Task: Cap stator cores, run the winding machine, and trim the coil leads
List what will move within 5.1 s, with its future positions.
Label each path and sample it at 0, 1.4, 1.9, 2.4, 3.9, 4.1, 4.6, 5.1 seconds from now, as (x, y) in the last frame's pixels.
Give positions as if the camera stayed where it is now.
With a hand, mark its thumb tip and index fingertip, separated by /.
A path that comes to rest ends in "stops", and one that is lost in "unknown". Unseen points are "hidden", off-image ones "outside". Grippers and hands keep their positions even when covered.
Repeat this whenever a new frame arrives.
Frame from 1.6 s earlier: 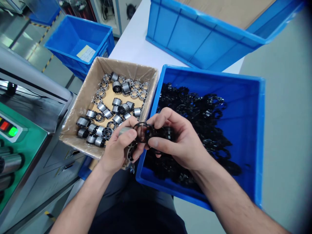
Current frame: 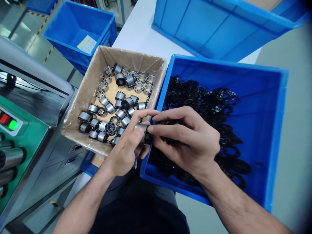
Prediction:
steel stator core: (142, 132) (141, 130) (141, 132) (111, 121) (103, 115) stops
steel stator core: (138, 151) (137, 148) (137, 149) hidden (138, 128) (139, 129) stops
handful of black plastic end caps: (171, 138) (169, 131) (169, 137) (179, 114) (166, 131) (167, 132) stops
left hand: (143, 125)/(157, 119) (137, 118)/(147, 121) (134, 115)/(154, 115) (118, 125)/(114, 115) (131, 112)/(151, 120) (131, 114)/(152, 120) (139, 116)/(155, 119) (138, 116)/(153, 117)
right hand: (148, 134)/(144, 136) (137, 147)/(147, 125) (135, 149)/(145, 136) (161, 120)/(164, 103) (134, 141)/(145, 124) (132, 143)/(146, 128) (133, 144)/(155, 132) (132, 142)/(152, 131)

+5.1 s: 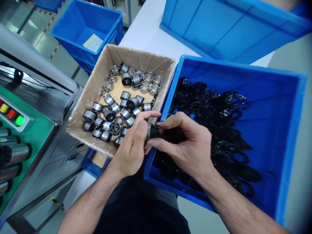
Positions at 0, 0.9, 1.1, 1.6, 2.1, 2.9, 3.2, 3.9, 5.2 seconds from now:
steel stator core: (148, 131) (145, 129) (145, 131) (130, 125) (150, 128) (143, 127) (140, 127) hidden hidden
handful of black plastic end caps: (175, 135) (178, 138) (178, 139) (179, 125) (174, 130) (151, 128) (150, 130) hidden hidden
handful of black plastic end caps: hidden hidden hidden hidden hidden hidden hidden (170, 127) (183, 123)
left hand: (147, 117)/(161, 118) (140, 114)/(156, 116) (141, 116)/(159, 117) (150, 113)/(143, 114) (146, 117)/(157, 123) (142, 114)/(153, 110) (150, 121)/(155, 115) (106, 91)/(110, 93) (168, 138)/(158, 128)
right hand: (139, 143)/(160, 133) (145, 142)/(147, 127) (147, 145)/(147, 128) (162, 136)/(169, 117) (145, 142)/(159, 124) (148, 139)/(151, 127) (146, 142)/(145, 134) (163, 132)/(162, 124) (162, 133)/(176, 122)

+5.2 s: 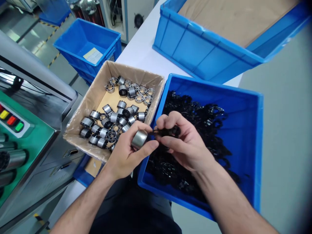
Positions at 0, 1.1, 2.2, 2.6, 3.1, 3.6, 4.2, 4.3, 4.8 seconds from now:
steel stator core: (139, 139) (143, 139) (132, 145) (138, 130) (139, 135) (111, 132) (99, 117) stops
steel stator core: hidden hidden hidden (134, 147) (136, 149) (131, 142) (126, 134) (129, 132) (139, 137)
handful of black plastic end caps: (170, 132) (168, 145) (179, 134) (179, 141) (168, 145) (171, 135) (168, 142) stops
left hand: (159, 145)/(151, 136) (139, 132)/(153, 120) (155, 144)/(145, 143) (137, 127)/(145, 122) (137, 127)/(145, 130) (123, 131)/(116, 124) (124, 111)/(135, 133) (128, 116)/(136, 132) (133, 124)/(145, 128)
right hand: (153, 140)/(165, 131) (150, 136)/(142, 138) (159, 139)/(168, 134) (145, 147)/(158, 140) (141, 146)/(143, 139) (153, 138)/(148, 127) (150, 145)/(148, 138) (149, 146)/(149, 138) (141, 149)/(147, 129)

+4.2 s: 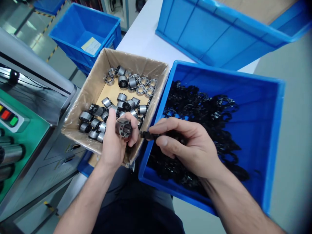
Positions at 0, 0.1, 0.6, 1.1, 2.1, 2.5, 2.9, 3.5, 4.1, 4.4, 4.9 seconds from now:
steel stator core: (124, 128) (127, 126) (138, 130) (135, 130) (134, 126) (137, 128) (141, 134) (103, 130) hidden hidden hidden
handful of black plastic end caps: (171, 136) (172, 136) (170, 138) (169, 139) (152, 127) (143, 128) (145, 135) hidden hidden hidden hidden
stator core with black caps: (123, 82) (123, 82) (123, 82) (123, 82) (123, 82) (123, 82) (123, 82) (123, 82) (122, 80) (121, 77) (121, 110)
left hand: (121, 102)/(134, 127) (125, 108)/(136, 126) (131, 116)/(146, 121) (138, 125)/(147, 119) (133, 111)/(142, 120) (135, 113)/(144, 122) (137, 115)/(156, 118) (112, 129)/(110, 121) (99, 175)/(102, 178) (104, 169)/(109, 170) (96, 170)/(101, 167)
right hand: (150, 139)/(148, 132) (149, 140)/(149, 132) (140, 144)/(147, 122) (136, 147)/(142, 134) (148, 137)/(148, 124) (141, 140)/(143, 128) (139, 147)/(144, 130) (130, 126)/(127, 108) (116, 85)/(119, 77) (111, 85)/(115, 78) (106, 122)/(112, 116)

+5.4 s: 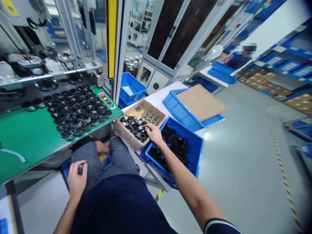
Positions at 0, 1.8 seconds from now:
left hand: (85, 164)/(85, 163) (9, 163)/outside
right hand: (140, 130)/(143, 126) (96, 212)/(78, 217)

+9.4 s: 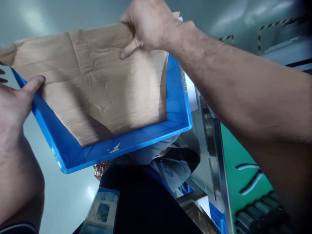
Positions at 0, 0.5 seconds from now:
brown cardboard sheet: (100, 84) (116, 99)
right hand: (113, 58)/(138, 34) (132, 62)/(127, 58)

